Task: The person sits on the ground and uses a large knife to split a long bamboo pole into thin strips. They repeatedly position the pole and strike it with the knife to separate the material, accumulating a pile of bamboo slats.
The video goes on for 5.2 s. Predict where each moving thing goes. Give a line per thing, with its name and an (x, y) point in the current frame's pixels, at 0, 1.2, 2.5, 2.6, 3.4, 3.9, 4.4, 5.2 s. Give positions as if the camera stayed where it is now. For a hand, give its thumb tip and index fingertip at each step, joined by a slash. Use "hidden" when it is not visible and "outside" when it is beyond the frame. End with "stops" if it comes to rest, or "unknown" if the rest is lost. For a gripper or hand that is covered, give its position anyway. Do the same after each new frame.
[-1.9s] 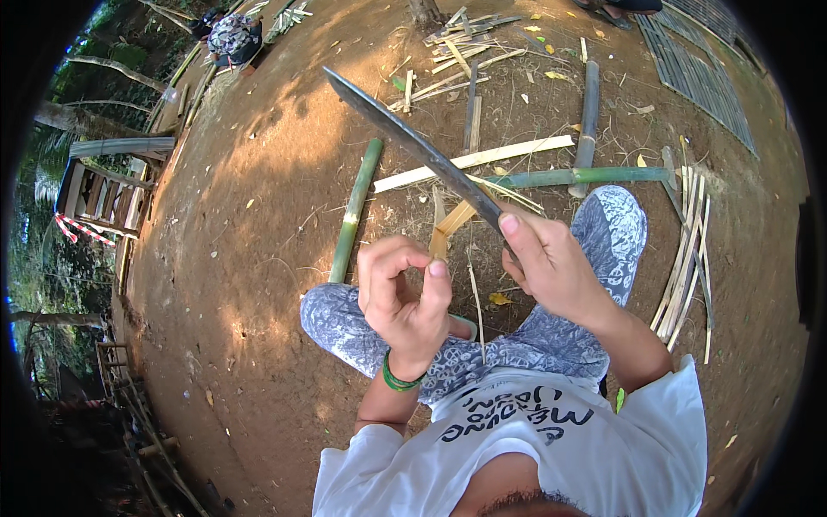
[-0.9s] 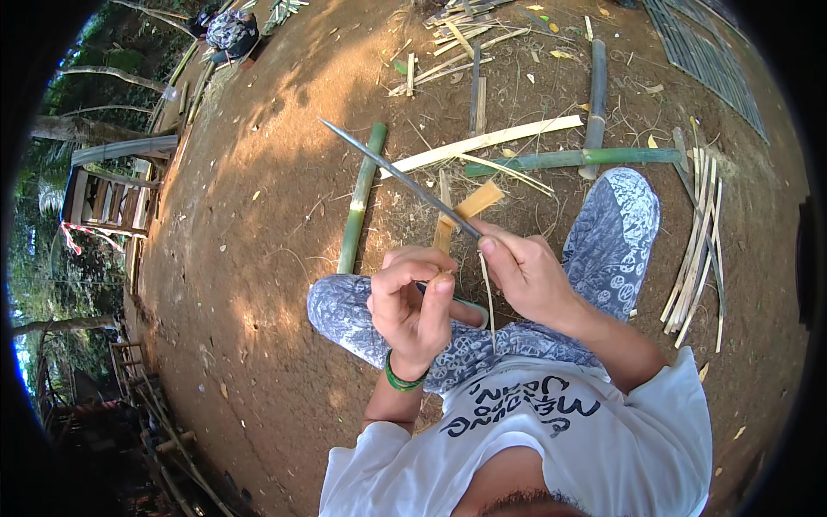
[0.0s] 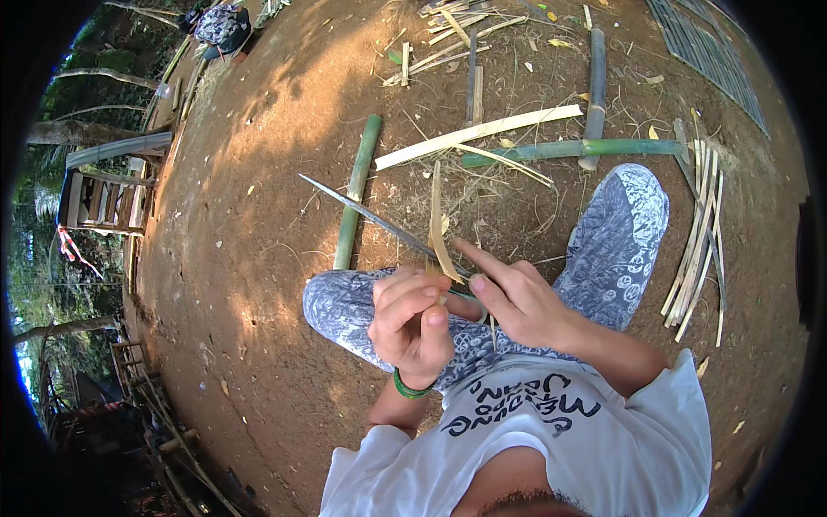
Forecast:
large knife with wooden handle: (407, 238) (400, 222) (385, 195) (383, 195) (378, 200) (397, 191) (482, 166) (468, 180)
long bamboo slat with green skin: (433, 246) (401, 237) (382, 212) (382, 213) (357, 221) (360, 216) (365, 222) (368, 222)
short thin pale bamboo strip: (441, 248) (446, 214) (410, 226) (439, 191) (383, 215) (445, 205) (538, 171) (546, 194)
left hand: (443, 308)/(426, 295) (379, 314)/(388, 308) (325, 292)/(363, 288) (323, 288)/(361, 285) (289, 275)/(323, 285) (283, 291)/(320, 298) (279, 298)/(315, 302) (241, 313)/(279, 314)
right hand: (473, 284)/(462, 242) (452, 246)/(449, 240) (438, 223)/(447, 238) (437, 221)/(446, 233) (428, 221)/(442, 236) (435, 219)/(447, 233) (496, 201)/(507, 192) (486, 223)/(490, 219)

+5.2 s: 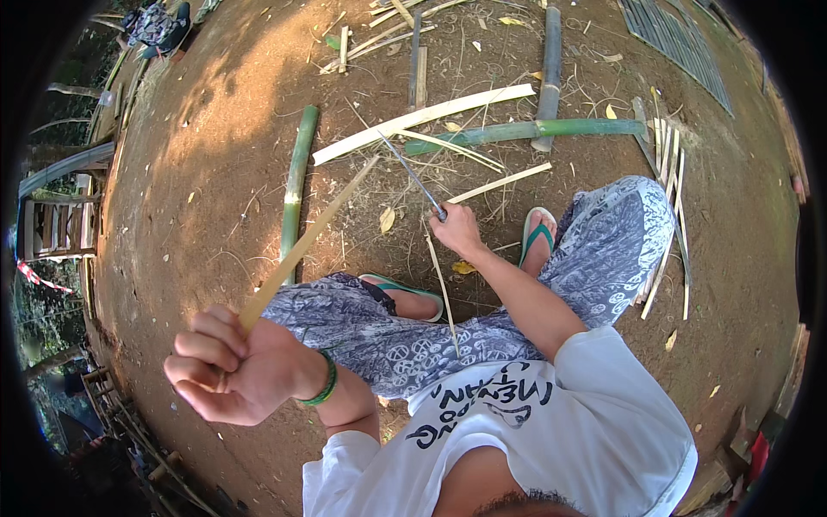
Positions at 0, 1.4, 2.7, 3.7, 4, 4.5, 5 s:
large knife with wooden handle: (413, 177) (457, 225) stops
long bamboo slat with green skin: (295, 256) (247, 218) (259, 136) (225, 151) (233, 151) (233, 149) (234, 156)
short thin pale bamboo strip: (500, 182) (515, 127) (214, 11) outside outside outside (390, 32)
left hand: (174, 394)/(214, 383) (156, 319)/(195, 310) (202, 45)/(191, 45) (142, 90)/(127, 93) (149, 85)/(132, 94) (160, 79)/(158, 80) (159, 95)/(161, 93)
right hand: (435, 219)/(440, 213) (485, 139)/(483, 132) (401, 34)/(412, 49) outside/(450, 4) outside (467, 9)/(501, 21) (520, 49)/(506, 46)

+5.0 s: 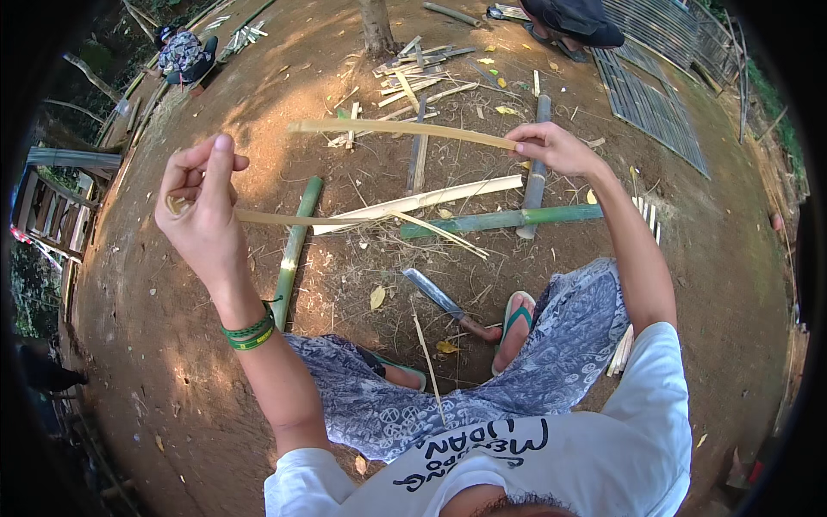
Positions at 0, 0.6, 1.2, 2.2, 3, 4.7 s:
large knife with wooden handle: (448, 305) (448, 305) (448, 305) (445, 303) (387, 218) (467, 214)
long bamboo slat with green skin: (278, 220) (283, 221) (294, 221) (237, 224) (274, 210) (293, 310)
short thin pale bamboo strip: (413, 128) (520, 186) (547, 232) (526, 283) stops
left hand: (219, 140)/(219, 138) (207, 143)/(211, 141) (163, 166)/(193, 161) (140, 213)/(162, 214) (209, 189)/(212, 186) (224, 385)/(246, 371)
right hand: (517, 148)/(505, 145) (585, 214)/(576, 210) (608, 242)/(601, 243) (471, 333)/(475, 315) (387, 275)/(393, 270) (465, 274)/(472, 268)

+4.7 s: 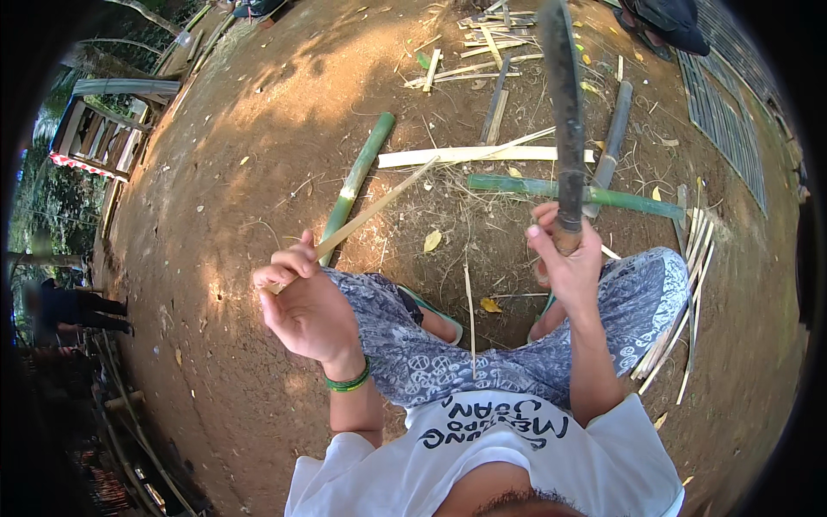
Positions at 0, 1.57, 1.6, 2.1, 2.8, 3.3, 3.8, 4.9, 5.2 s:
large knife with wooden handle: (570, 149) (450, 82) (453, 86) (467, 110) outside outside hidden hidden hidden
long bamboo slat with green skin: (351, 225) (409, 85) (411, 83) (381, 59) (415, 55) (471, 89) (500, 130) (477, 133) (489, 133)
left hand: (258, 294)/(287, 282) (321, 85)/(320, 75) (303, 54)/(308, 46) outside (406, 41)/(432, 42) (469, 93)/(488, 93) (497, 148)/(508, 149) (475, 145)/(484, 134) (488, 149)/(489, 140)
right hand: (533, 228)/(541, 223) (447, 166)/(457, 154) (448, 169)/(457, 157) (458, 186)/(467, 180) (510, 73)/(526, 70) (557, 13)/(560, 2) outside outside outside

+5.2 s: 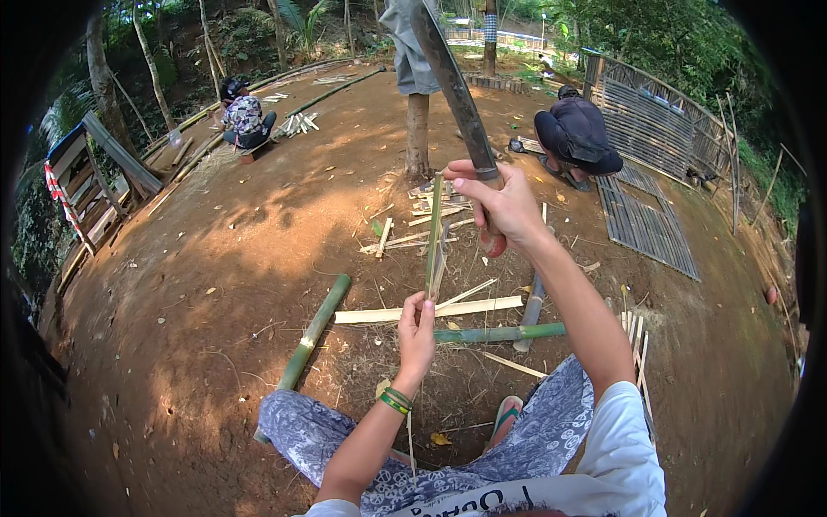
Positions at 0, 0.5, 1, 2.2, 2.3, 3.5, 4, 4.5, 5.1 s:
large knife with wooden handle: (465, 114) (449, 129) (462, 146) (440, 234) (446, 219) (434, 244) (464, 191) (430, 305) (439, 295)
long bamboo slat with green skin: (429, 291) (435, 292) (434, 302) (432, 312) (429, 311) (428, 317) (420, 304) (420, 299) (428, 296)
left hand: (429, 302)/(430, 296) (439, 306)/(439, 305) (434, 328)/(443, 332) (428, 337)/(438, 350) (426, 335)/(435, 348) (422, 339)/(432, 354) (418, 335)/(436, 327) (427, 325)/(427, 310) (435, 334)/(426, 315)
right hand: (456, 183)/(453, 170) (453, 194)/(459, 189) (464, 187)/(476, 185) (480, 233)/(480, 222) (487, 218)/(488, 209) (472, 231)/(471, 220) (497, 210)/(510, 210) (471, 300)/(472, 289) (479, 278)/(481, 269)

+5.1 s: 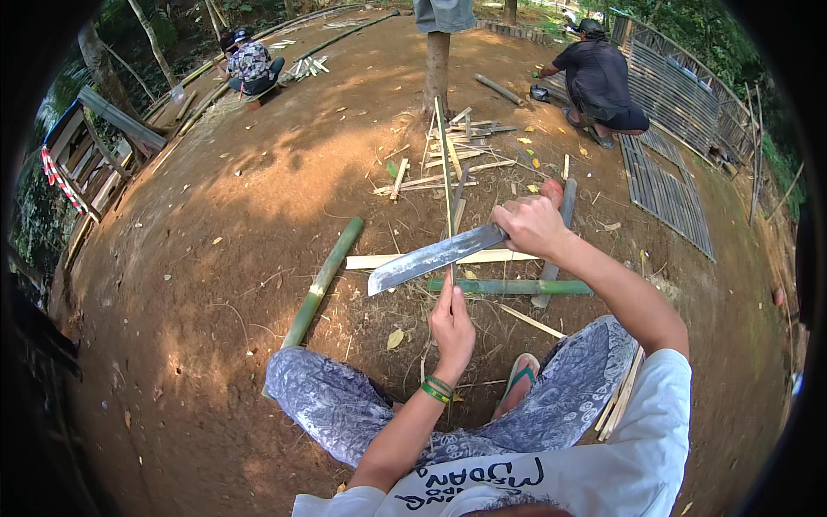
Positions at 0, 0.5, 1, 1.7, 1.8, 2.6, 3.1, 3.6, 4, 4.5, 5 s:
large knife with wooden handle: (463, 246) (476, 168) (473, 216) (511, 69) (522, 86) (489, 95) (604, 35) (461, 89) (529, 47) (511, 70) (494, 169)
long bamboo slat with green skin: (451, 246) (464, 254) (455, 252) (467, 262) (468, 261) (457, 261) (451, 265) (450, 261) (459, 272) (427, 229) (439, 249)
left hand: (457, 288)/(447, 267) (463, 303)/(455, 279) (461, 300)/(451, 278) (462, 321)/(458, 299) (461, 317)/(464, 299) (444, 311)/(459, 322) (439, 307)/(453, 336) (436, 304)/(450, 333) (441, 301)/(445, 329) (413, 240)/(421, 264) (404, 241)/(395, 202)
right hand: (507, 230)/(510, 221) (527, 177)/(533, 166) (524, 207)/(528, 195) (545, 113)/(557, 120) (521, 128)/(527, 139) (487, 150)/(487, 150) (572, 56)/(569, 51) (471, 156)/(479, 160) (512, 103)/(520, 108) (486, 112)/(468, 110) (446, 215)/(434, 217)

